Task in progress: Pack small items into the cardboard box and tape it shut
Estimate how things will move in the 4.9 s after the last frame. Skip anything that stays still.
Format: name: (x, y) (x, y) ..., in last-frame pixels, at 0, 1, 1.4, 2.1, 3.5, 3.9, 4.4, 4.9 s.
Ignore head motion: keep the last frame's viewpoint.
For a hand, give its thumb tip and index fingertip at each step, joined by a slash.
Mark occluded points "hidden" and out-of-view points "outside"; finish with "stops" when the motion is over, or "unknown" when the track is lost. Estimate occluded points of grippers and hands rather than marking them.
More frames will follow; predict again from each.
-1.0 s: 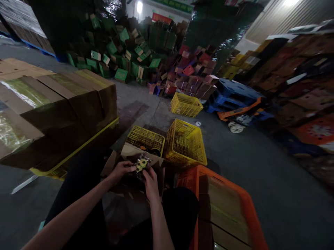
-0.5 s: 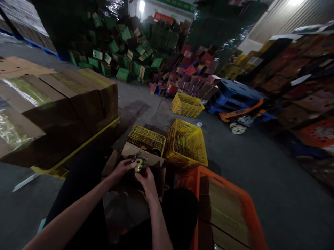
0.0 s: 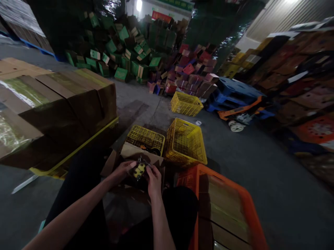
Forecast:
left hand: (136, 162)/(141, 164) (137, 165)/(138, 162) (136, 167)/(138, 162) (133, 161)/(137, 166) (136, 164)/(140, 163) (133, 159)/(135, 163) (137, 164)/(138, 164) (134, 161)/(134, 165)
right hand: (148, 167)/(147, 167) (147, 166)/(149, 161) (146, 166)/(148, 159) (143, 172)/(144, 164) (147, 167)/(147, 164) (147, 166)/(146, 165) (150, 165)/(149, 164) (141, 169)/(149, 156)

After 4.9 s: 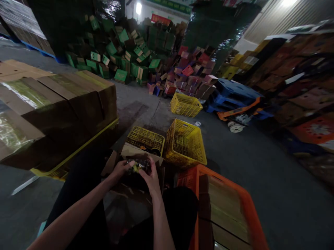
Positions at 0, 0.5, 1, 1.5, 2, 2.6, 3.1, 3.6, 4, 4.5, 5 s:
dark plastic-wrapped item with yellow label: (137, 166) (138, 165) (130, 166) (127, 168) hidden hidden hidden hidden hidden hidden hidden
left hand: (135, 161)/(134, 166) (132, 158)/(136, 157) (131, 162)/(129, 165) (122, 169)/(124, 161) (130, 176)/(134, 176) (131, 177)/(131, 175) (128, 176)/(127, 175) (126, 177)/(127, 175) (129, 171)/(134, 165) (113, 158)/(120, 149) (113, 156)/(117, 142)
right hand: (141, 169)/(149, 156) (143, 166)/(143, 162) (147, 166)/(146, 163) (151, 168)/(151, 164) (146, 172)/(144, 170) (142, 181)/(141, 181) (138, 181)/(138, 181) (138, 181)/(136, 180) (143, 177)/(143, 172) (164, 179)/(166, 168) (165, 173)/(170, 165)

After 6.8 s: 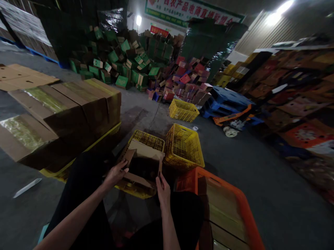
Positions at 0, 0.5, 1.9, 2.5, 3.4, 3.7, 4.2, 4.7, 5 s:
left hand: (127, 168)/(128, 162) (126, 171)/(129, 164) (126, 172)/(129, 167) (129, 170)/(127, 155) (119, 159)/(121, 153) (119, 159)/(120, 154) (123, 160)/(124, 156) (124, 161)/(127, 159) (125, 163)/(128, 161)
right hand: (158, 177)/(159, 172) (155, 179)/(156, 173) (152, 180)/(153, 175) (153, 176)/(160, 171) (166, 176)/(164, 170) (167, 177)/(166, 172) (164, 177)/(163, 171) (159, 176)/(160, 171) (159, 175)/(157, 174)

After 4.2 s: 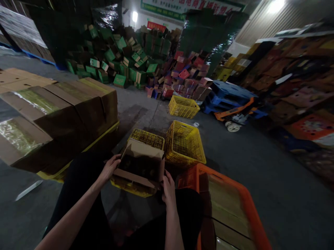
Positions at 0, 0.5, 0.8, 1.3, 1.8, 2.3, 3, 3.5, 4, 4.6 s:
left hand: (120, 159)/(121, 155) (122, 161)/(125, 159) (122, 163)/(126, 160) (122, 165)/(126, 161) (123, 165)/(126, 162) (122, 157)/(125, 161) (120, 154)/(125, 160) (123, 161)/(121, 153) stops
right hand: (164, 175)/(163, 169) (157, 175)/(159, 169) (158, 173)/(156, 172) (158, 172)/(155, 173) (158, 175)/(155, 171) (161, 186)/(156, 173) (157, 179)/(158, 171) (158, 176)/(163, 166) stops

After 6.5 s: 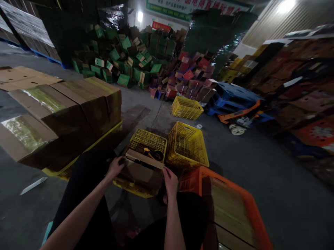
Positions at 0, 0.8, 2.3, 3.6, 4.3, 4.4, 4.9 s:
left hand: (123, 163)/(126, 157) (124, 163)/(125, 157) (127, 158)/(125, 157) (128, 158)/(128, 156) stops

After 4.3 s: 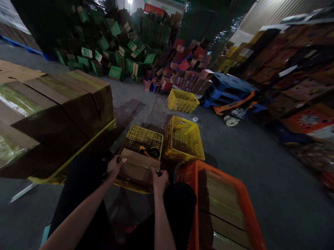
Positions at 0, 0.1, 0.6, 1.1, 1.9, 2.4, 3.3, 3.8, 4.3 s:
left hand: (125, 158)/(122, 156) (125, 158)/(121, 156) (125, 158)/(122, 154) (126, 158)/(121, 155) (126, 158)/(124, 156) (126, 157)/(124, 157) (125, 157)/(121, 150) (133, 171)/(135, 161) (133, 167)/(134, 159)
right hand: (154, 169)/(159, 171) (154, 168)/(159, 171) (154, 167)/(160, 167) (151, 165)/(160, 165) (155, 167)/(160, 165) (159, 163)/(158, 163) (133, 174)/(135, 162) (134, 175)/(138, 162) (149, 169)/(157, 160)

